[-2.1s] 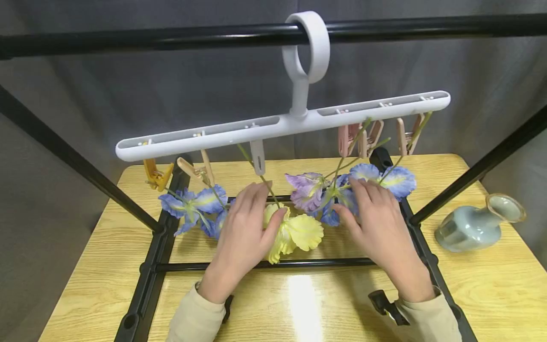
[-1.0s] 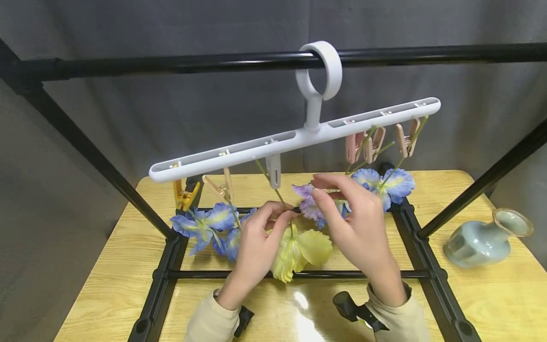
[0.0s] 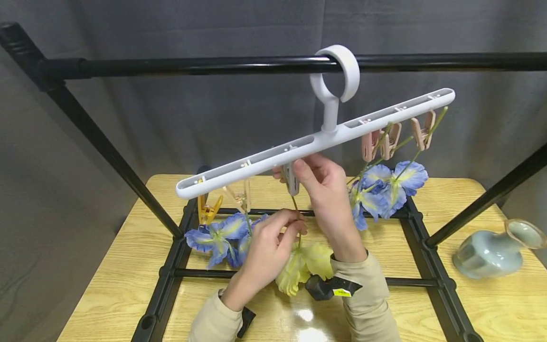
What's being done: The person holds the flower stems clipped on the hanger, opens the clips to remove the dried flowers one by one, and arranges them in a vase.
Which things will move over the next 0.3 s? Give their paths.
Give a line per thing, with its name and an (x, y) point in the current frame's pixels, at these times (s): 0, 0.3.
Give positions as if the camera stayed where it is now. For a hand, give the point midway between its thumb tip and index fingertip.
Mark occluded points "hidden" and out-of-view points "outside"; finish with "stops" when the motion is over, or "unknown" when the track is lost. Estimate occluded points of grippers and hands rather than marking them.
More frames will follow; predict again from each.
yellow iris flower: (303, 262) (294, 272)

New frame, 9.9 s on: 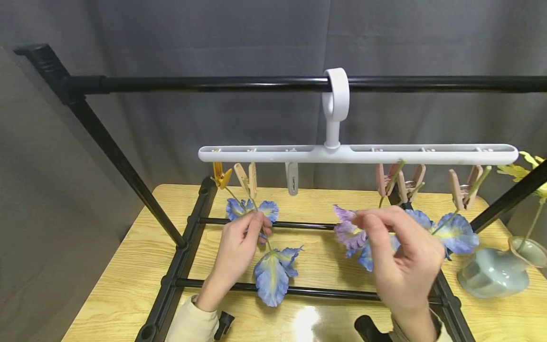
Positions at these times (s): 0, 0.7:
right hand: (364, 211) (271, 186)

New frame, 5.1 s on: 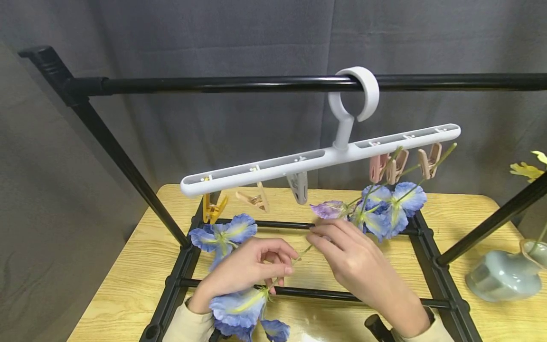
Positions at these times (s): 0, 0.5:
blue iris flower: (245, 312) (253, 299)
left hand: (296, 261) (294, 248)
right hand: (314, 234) (323, 252)

